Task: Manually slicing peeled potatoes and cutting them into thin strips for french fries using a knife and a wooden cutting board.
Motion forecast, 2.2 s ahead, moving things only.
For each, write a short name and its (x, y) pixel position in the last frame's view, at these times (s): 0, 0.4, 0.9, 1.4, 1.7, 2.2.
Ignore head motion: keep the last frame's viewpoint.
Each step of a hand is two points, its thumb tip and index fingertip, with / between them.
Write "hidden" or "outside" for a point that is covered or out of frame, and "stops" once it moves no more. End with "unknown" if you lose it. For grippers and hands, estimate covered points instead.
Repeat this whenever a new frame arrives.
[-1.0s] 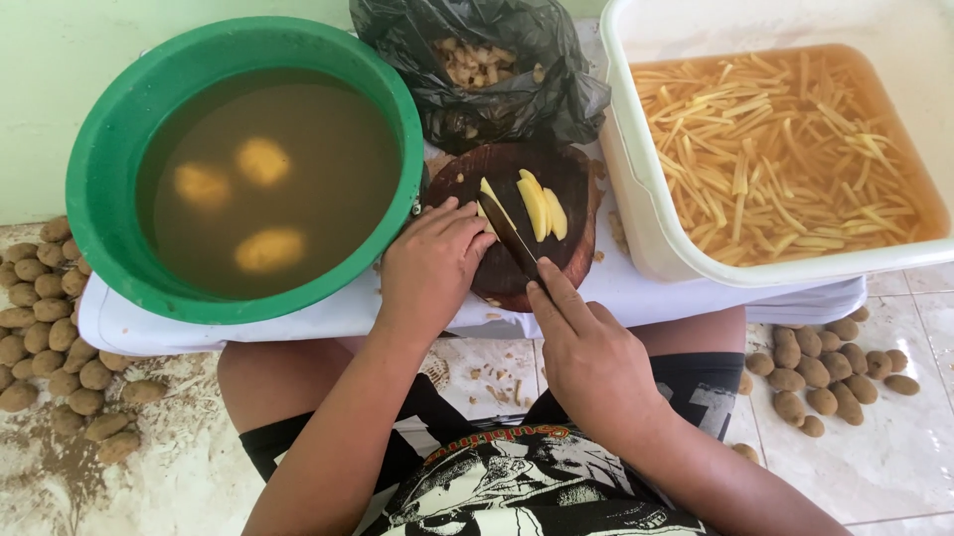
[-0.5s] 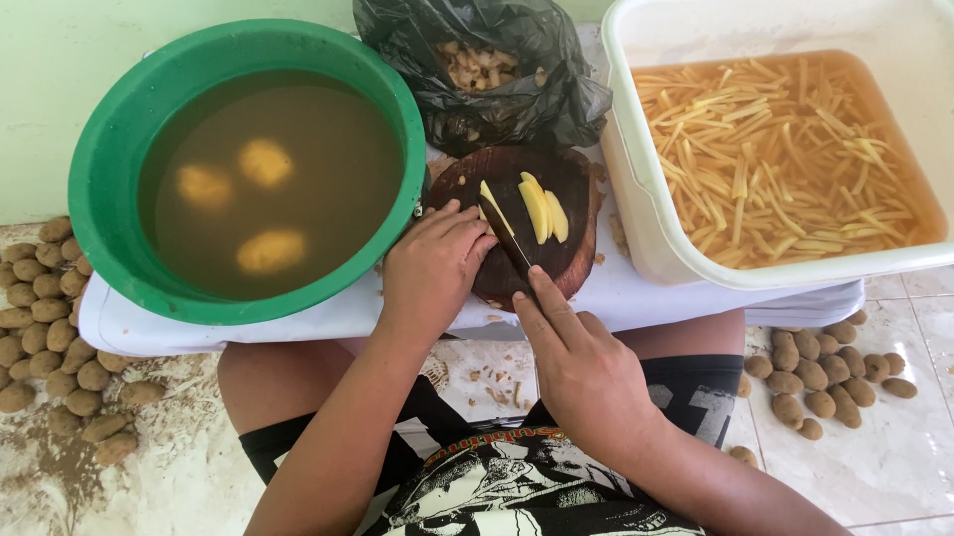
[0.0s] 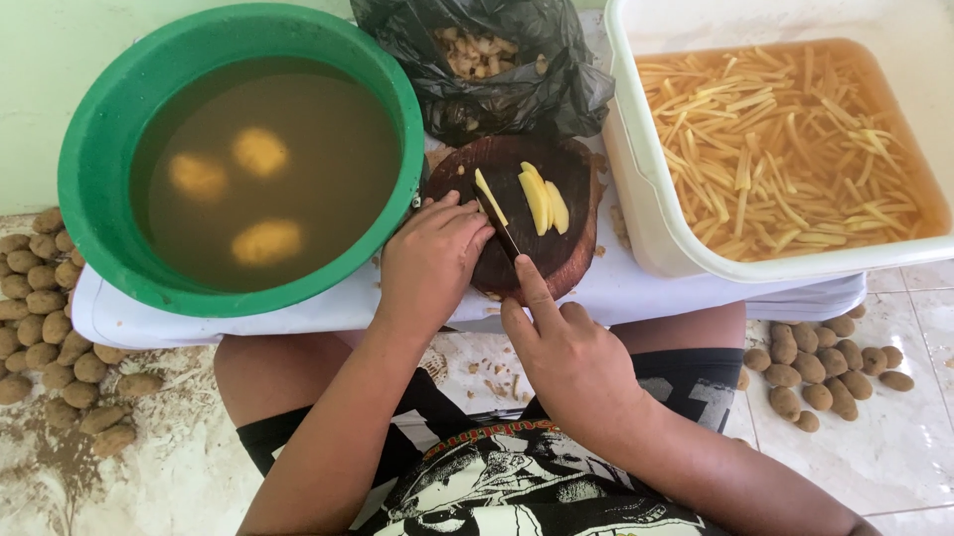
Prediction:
black-handled kitchen knife: (511, 249) (536, 276) (535, 265) (760, 215) (796, 216) (573, 253)
thin potato strip: (490, 197) (515, 212) stops
thin potato strip: hidden (493, 216) (504, 223) (735, 74) hidden hidden
left hand: (486, 228)/(486, 223) (487, 228)/(485, 231) (482, 231)/(483, 212) (494, 236)/(489, 198) (496, 238)/(493, 206) (492, 237)/(489, 221)
right hand: (558, 328)/(521, 308) (578, 352)/(560, 324) (596, 340)/(555, 322) (789, 294)/(801, 261) (830, 290)/(830, 247) (617, 320)/(608, 283)

